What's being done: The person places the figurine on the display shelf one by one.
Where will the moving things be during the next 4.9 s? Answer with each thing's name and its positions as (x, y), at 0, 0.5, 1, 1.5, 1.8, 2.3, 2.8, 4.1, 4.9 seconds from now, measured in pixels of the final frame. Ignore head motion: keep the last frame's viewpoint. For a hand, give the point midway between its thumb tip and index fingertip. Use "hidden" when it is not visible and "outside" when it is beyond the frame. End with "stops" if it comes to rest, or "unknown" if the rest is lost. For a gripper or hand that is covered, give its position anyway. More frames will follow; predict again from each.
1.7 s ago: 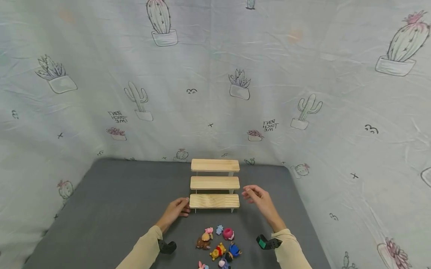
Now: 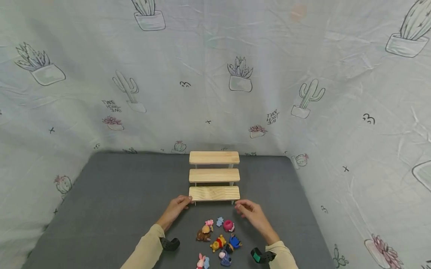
right hand: (234, 206) (230, 213) (227, 225) (225, 229) (227, 227) (229, 222) stops

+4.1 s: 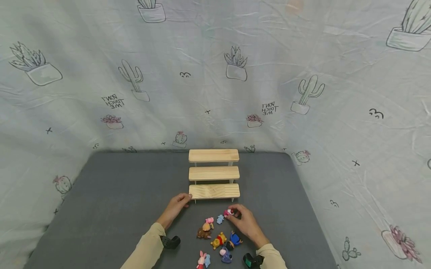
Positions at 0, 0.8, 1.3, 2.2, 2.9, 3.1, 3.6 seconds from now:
magenta bear figurine: (229, 213) (229, 214) (230, 211) (237, 213) (236, 210) (236, 209) (236, 205)
left hand: (190, 199) (190, 199) (190, 199) (191, 208) stops
right hand: (225, 215) (227, 214) (228, 211) (234, 213) (235, 210) (235, 209) (234, 206)

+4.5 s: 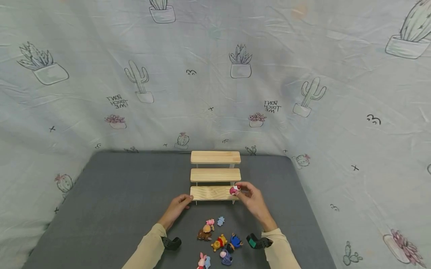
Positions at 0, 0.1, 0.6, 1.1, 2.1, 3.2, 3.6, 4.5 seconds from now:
right hand: (233, 190) (234, 189) (236, 187) (234, 187) (234, 190) (234, 189) (234, 189) (244, 183)

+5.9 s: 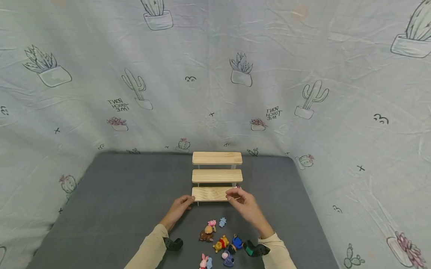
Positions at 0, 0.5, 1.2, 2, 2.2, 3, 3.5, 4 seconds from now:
right hand: (225, 197) (215, 201) (216, 206) (213, 214) (211, 216) (211, 218) (213, 220) (215, 220)

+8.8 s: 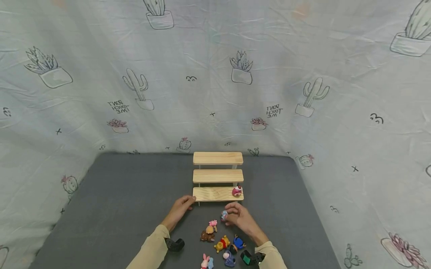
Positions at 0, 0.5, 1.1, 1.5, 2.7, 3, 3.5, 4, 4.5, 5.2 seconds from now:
small light blue figurine: (224, 215) (225, 206) (225, 199) (225, 194) (228, 180) (228, 177) (226, 174) (224, 174) (224, 177) (222, 183)
right hand: (222, 214) (221, 206) (221, 200) (222, 195) (226, 179) (225, 176) (223, 173) (221, 175) (220, 177) (219, 185)

